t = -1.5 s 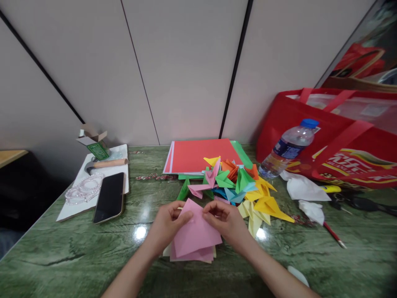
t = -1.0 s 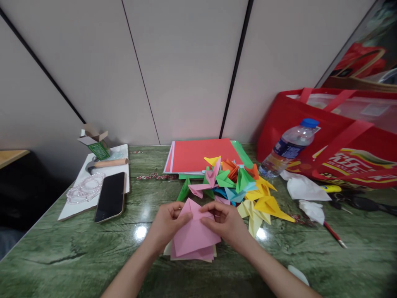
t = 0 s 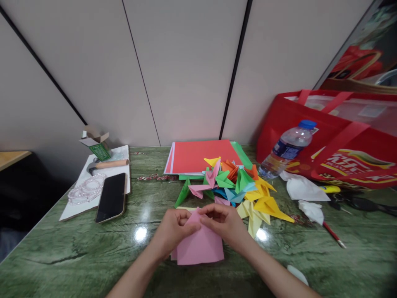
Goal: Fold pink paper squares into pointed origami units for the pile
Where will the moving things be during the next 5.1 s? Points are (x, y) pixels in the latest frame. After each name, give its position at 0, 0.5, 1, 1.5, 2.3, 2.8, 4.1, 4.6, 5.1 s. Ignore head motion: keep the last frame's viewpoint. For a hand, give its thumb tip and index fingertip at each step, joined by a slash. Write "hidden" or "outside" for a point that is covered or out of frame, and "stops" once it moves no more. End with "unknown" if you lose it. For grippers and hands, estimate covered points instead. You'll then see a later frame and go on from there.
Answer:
folded pink origami paper: (199, 242) (206, 246) (204, 246) (204, 246) (208, 235) (197, 221) (201, 195) (203, 196) (206, 196)
left hand: (204, 224)/(197, 229) (208, 233)/(198, 235) (206, 236)/(198, 240) (207, 233)/(197, 237) (203, 231)/(211, 214) (195, 208)/(195, 204) (198, 219)/(201, 211) (196, 215)/(199, 213) (196, 214)/(199, 210)
right hand: (200, 219)/(199, 216) (199, 221)/(204, 213) (203, 217)/(201, 213) (201, 217)/(200, 211) (207, 206)/(209, 201) (204, 210)/(203, 209) (213, 212)/(206, 215) (208, 210)/(209, 208) (206, 209)/(210, 212)

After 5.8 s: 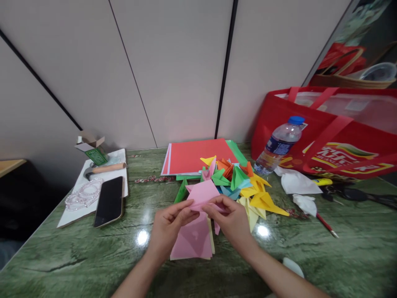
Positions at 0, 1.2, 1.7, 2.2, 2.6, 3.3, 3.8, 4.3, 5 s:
folded pink origami paper: (203, 197) (204, 197) (205, 197) (203, 198) (201, 200) (201, 202) (201, 203) (199, 201) (183, 191)
left hand: (193, 209)/(194, 202) (188, 208)/(193, 204) (192, 211)/(193, 202) (194, 212)/(193, 196) (196, 215)/(191, 195) (196, 217)/(194, 197) (198, 217)/(191, 194) (194, 214)/(186, 191) (179, 203)/(170, 184)
right hand: (204, 206)/(206, 209) (204, 208)/(209, 211) (205, 209)/(212, 212) (204, 208)/(216, 193) (202, 212)/(212, 189) (201, 213)/(210, 186) (198, 218)/(208, 187) (205, 214)/(207, 184) (211, 200)/(217, 180)

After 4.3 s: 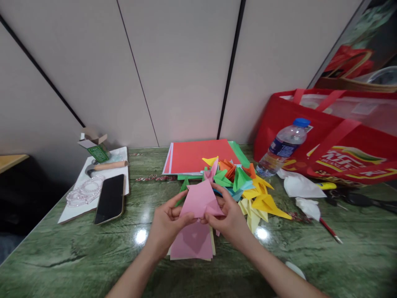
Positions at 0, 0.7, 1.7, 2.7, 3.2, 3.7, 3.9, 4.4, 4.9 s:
folded pink origami paper: (201, 201) (185, 190) (190, 192) (202, 202) (204, 201) (196, 227) (198, 232) stops
left hand: (196, 214)/(187, 191) (181, 202)/(172, 183) (185, 204)/(176, 184) (190, 213)/(179, 183) (191, 206)/(191, 211) (195, 212)/(199, 215) (198, 214)/(200, 219) (193, 210)/(196, 212) (197, 212)/(197, 216)
right hand: (206, 214)/(209, 184) (214, 200)/(219, 180) (212, 200)/(215, 186) (203, 212)/(206, 197) (201, 213)/(198, 208) (202, 212)/(201, 206) (202, 213)/(202, 210) (203, 214)/(192, 210) (198, 220)/(197, 221)

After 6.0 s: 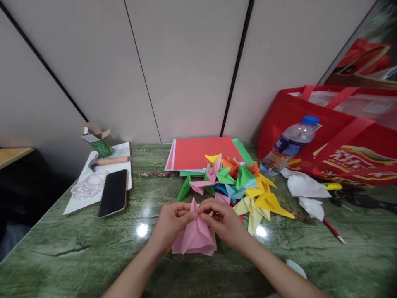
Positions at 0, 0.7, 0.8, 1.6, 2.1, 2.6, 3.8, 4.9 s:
folded pink origami paper: (197, 230) (197, 231) (197, 231) (197, 233) (199, 234) (201, 239) (202, 236) (203, 246)
left hand: (203, 215)/(200, 212) (202, 216)/(201, 213) (202, 215)/(200, 214) (204, 218)/(202, 217) (204, 224)/(200, 216) (206, 228)/(203, 217) (208, 226)/(204, 207) (206, 217)/(200, 225)
right hand: (200, 216)/(198, 215) (199, 220)/(197, 210) (199, 221)/(197, 210) (200, 215)/(200, 211) (200, 214)/(200, 214) (203, 209)/(207, 220) (201, 213)/(205, 219) (195, 226)/(207, 231)

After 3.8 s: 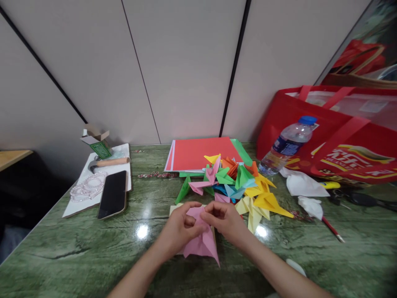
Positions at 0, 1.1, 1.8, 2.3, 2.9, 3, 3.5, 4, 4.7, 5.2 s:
folded pink origami paper: (202, 237) (203, 246) (204, 240) (202, 237) (201, 233) (201, 234) (195, 227) (185, 219) (188, 220) (198, 225)
left hand: (207, 226)/(203, 208) (206, 217)/(200, 225) (200, 211)/(196, 221) (202, 213)/(191, 225) (201, 212)/(192, 224) (202, 213)/(192, 226) (193, 205)/(186, 218) (182, 196)/(176, 205) (188, 200)/(181, 211) (208, 217)/(202, 233)
right hand: (201, 213)/(205, 220) (195, 226)/(207, 232) (196, 225)/(207, 230) (196, 222)/(203, 230) (200, 218)/(203, 222) (201, 219)/(205, 224) (204, 220)/(208, 224) (205, 219)/(208, 224) (206, 202)/(205, 207) (202, 211)/(205, 216)

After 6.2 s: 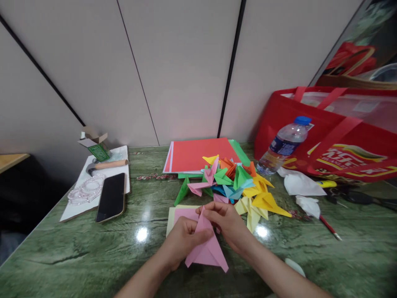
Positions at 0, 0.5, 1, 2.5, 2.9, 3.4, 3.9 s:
folded pink origami paper: (206, 243) (203, 236) (193, 220) (199, 209) (198, 210) (197, 219) (199, 232)
left hand: (216, 231)/(209, 247) (212, 225)/(207, 241) (196, 207)/(195, 221) (192, 215)/(195, 214) (195, 214)/(198, 213) (205, 216)/(200, 229) (200, 211)/(197, 211)
right hand: (201, 211)/(201, 213) (206, 204)/(201, 204) (204, 215)/(197, 213) (199, 213)/(206, 209) (200, 210)/(201, 211) (202, 210)/(208, 206) (199, 217)/(199, 216)

